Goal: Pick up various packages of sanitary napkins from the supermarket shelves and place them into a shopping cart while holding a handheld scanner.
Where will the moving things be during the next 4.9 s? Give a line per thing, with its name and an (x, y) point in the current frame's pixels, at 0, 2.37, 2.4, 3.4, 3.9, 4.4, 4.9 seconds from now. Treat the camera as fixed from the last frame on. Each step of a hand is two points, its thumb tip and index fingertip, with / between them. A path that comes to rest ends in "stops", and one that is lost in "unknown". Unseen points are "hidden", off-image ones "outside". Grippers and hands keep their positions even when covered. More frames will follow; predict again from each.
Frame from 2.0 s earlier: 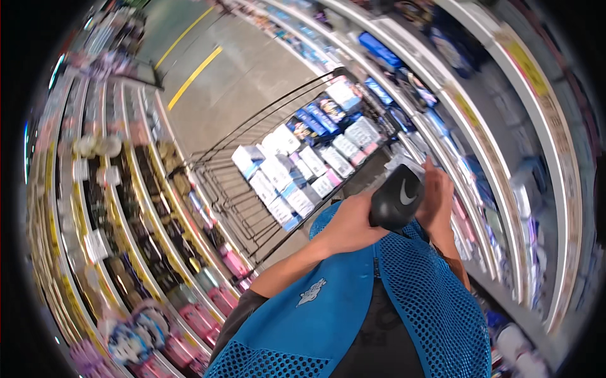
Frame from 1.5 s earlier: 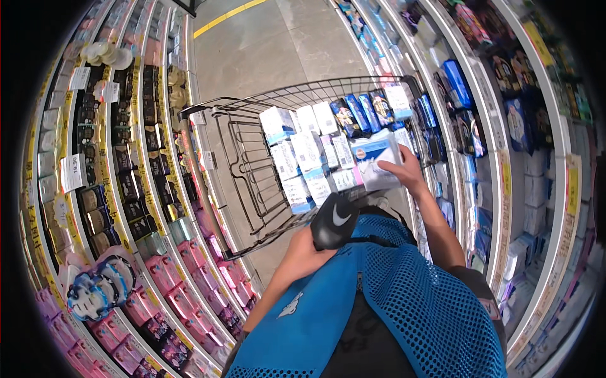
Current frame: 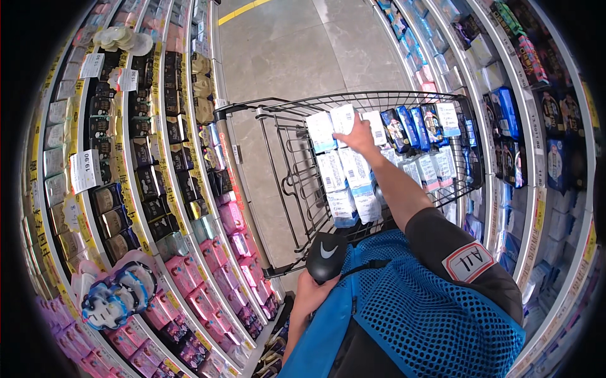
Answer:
black handheld barcode scanner: (327, 255) (457, 265) (457, 265) (466, 298) (468, 283) (432, 277) (293, 244)
white and blue sanitary napkin pack: hidden (540, 267) (539, 266) (533, 313) (534, 294) (473, 229) (410, 183)
left hand: (339, 278)/(333, 264) (441, 284)/(448, 269) (440, 284)/(448, 270) (454, 312)/(473, 288) (456, 298)/(467, 281) (421, 298)/(423, 278) (316, 260)/(303, 249)
right hand: (334, 137)/(356, 115) (541, 255)/(529, 264) (541, 256)/(530, 264) (480, 271)/(515, 248) (476, 253)/(509, 241) (452, 230)/(469, 204) (394, 197)/(414, 171)

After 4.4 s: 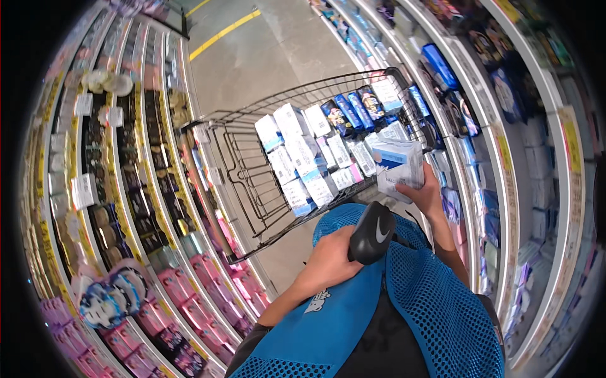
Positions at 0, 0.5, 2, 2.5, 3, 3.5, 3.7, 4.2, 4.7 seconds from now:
black handheld barcode scanner: (373, 232) (234, 218) (459, 233) (454, 249) (437, 238) (430, 228) (434, 245) (427, 266) (426, 273)
white and blue sanitary napkin pack: (399, 168) (346, 155) hidden hidden hidden hidden hidden hidden hidden
white and purple sanitary napkin pack: hidden hidden (527, 273) (527, 273) (523, 280) (492, 307) (486, 304) (484, 298) (479, 263)
left hand: (365, 258)/(363, 236) (254, 230)/(244, 223) (443, 256)/(450, 238) (441, 267)/(445, 257) (424, 258)/(431, 244) (415, 252)/(426, 231) (418, 268)/(432, 247) (411, 288)/(434, 262) (409, 293)/(429, 270)
right hand: (398, 188)/(412, 159) (344, 177)/(361, 149) (526, 286)/(536, 286) (524, 290)/(535, 288) (522, 292)/(536, 288) (479, 324)/(503, 335) (472, 325)/(501, 332) (467, 320)/(501, 325) (487, 294)/(486, 266)

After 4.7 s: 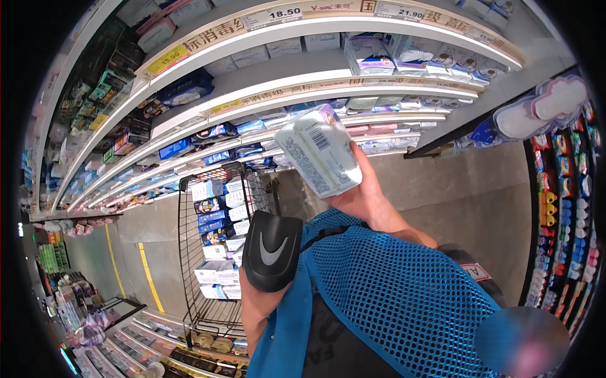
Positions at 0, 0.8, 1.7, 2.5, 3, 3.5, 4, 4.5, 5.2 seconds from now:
black handheld barcode scanner: (273, 250) (265, 252) (255, 321) (248, 312) (262, 253) (289, 235) (276, 245) (270, 248) (270, 245)
white and purple sanitary napkin pack: (319, 151) (275, 199) (212, 254) (218, 255) stops
white and purple sanitary napkin pack: (370, 56) (370, 56) (370, 56) (370, 56) (370, 56) (370, 56) (352, 59) (322, 59) (312, 103)
left hand: (291, 271)/(272, 246) (281, 275)/(264, 259) (265, 329)/(256, 321) (259, 316)/(253, 312) (279, 266)/(269, 257) (304, 254)/(295, 240) (294, 263)/(284, 251) (288, 265)/(278, 254) (291, 260)/(279, 248)
right hand: (354, 143)/(318, 146) (291, 191)/(285, 198) (204, 260)/(201, 246) (219, 234)/(217, 228) (347, 121)/(347, 117) (343, 71)/(360, 66) (332, 74)/(345, 66) (320, 51)/(334, 45) (338, 106)/(323, 94)

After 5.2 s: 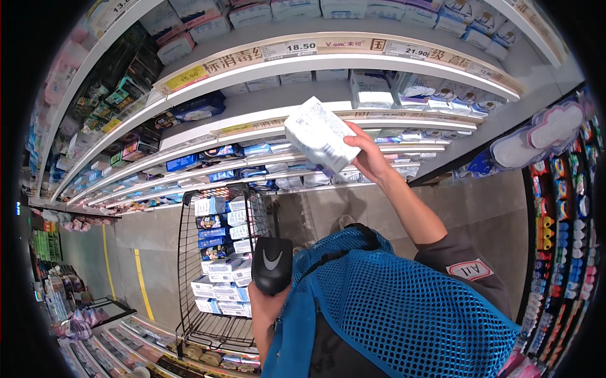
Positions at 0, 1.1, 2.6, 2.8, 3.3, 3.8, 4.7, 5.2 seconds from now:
black handheld barcode scanner: (272, 265) (250, 305) (240, 310) (249, 277) (291, 260) (283, 281) (258, 301) (248, 321)
white and purple sanitary napkin pack: (322, 134) (229, 239) (198, 269) stops
white and purple sanitary napkin pack: (371, 91) (371, 91) (371, 91) (371, 91) (360, 92) (329, 183) (259, 238) (241, 252)
left hand: (291, 281)/(279, 269) (267, 318)/(254, 306) (254, 319)/(249, 316) (264, 289)/(259, 286) (307, 276)/(295, 264) (308, 298)/(289, 269) (276, 316)/(260, 302) (263, 331)/(248, 321)
right hand: (345, 138)/(332, 125) (238, 232)/(236, 226) (246, 210)/(243, 206) (333, 137)/(332, 129) (350, 101)/(368, 97) (359, 188)/(324, 150) (262, 228)/(261, 223) (241, 242)/(239, 237)

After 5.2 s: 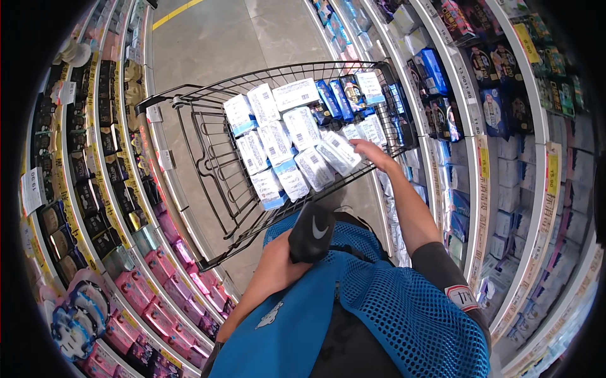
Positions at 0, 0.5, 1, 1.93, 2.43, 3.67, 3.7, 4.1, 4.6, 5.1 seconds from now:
black handheld barcode scanner: (312, 232) (313, 217) (357, 210) (397, 258) (403, 260) (410, 279) (409, 278) (370, 256) (296, 229) (303, 215)
white and purple sanitary napkin pack: (489, 291) (489, 291) (489, 291) (488, 289) (486, 285) (444, 253) (442, 252) (431, 198) (366, 141) (366, 136)
left hand: (315, 262)/(311, 233) (312, 247)/(311, 221) (348, 235)/(348, 219) (386, 275)/(391, 259) (390, 278)/(397, 263) (395, 296)/(410, 272) (395, 294)/(409, 269) (358, 281)/(362, 252) (303, 251)/(296, 225) (305, 238)/(305, 215)
right hand: (354, 153)/(349, 141) (347, 155)/(353, 154) (423, 237)/(423, 229) (490, 279)/(485, 297) (480, 288)/(477, 278) (443, 260)/(456, 232) (442, 261)/(454, 233) (449, 207)/(430, 192) (371, 140)/(374, 126) (365, 144)/(375, 137)

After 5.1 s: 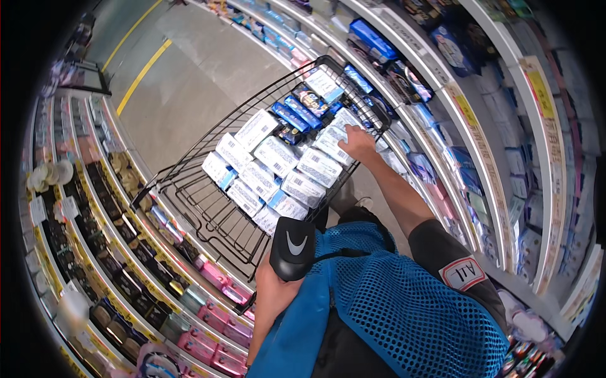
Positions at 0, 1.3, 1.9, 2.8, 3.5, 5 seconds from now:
black handheld barcode scanner: (293, 249) (447, 284) (449, 282) (459, 314) (451, 308) (449, 306)
white sanitary napkin pack with sailboat print: hidden (523, 249) (516, 262) (498, 290) (503, 296) (502, 287)
left hand: (303, 267)/(294, 248) (440, 301)/(445, 286) (438, 300)/(447, 285) (450, 330)/(461, 310) (440, 323)/(454, 303) (440, 319)/(452, 303)
right hand: (341, 143)/(349, 132) (520, 231)/(521, 245) (514, 261)/(511, 249) (496, 279)/(499, 264) (499, 292)/(508, 271) (501, 284)/(498, 267)

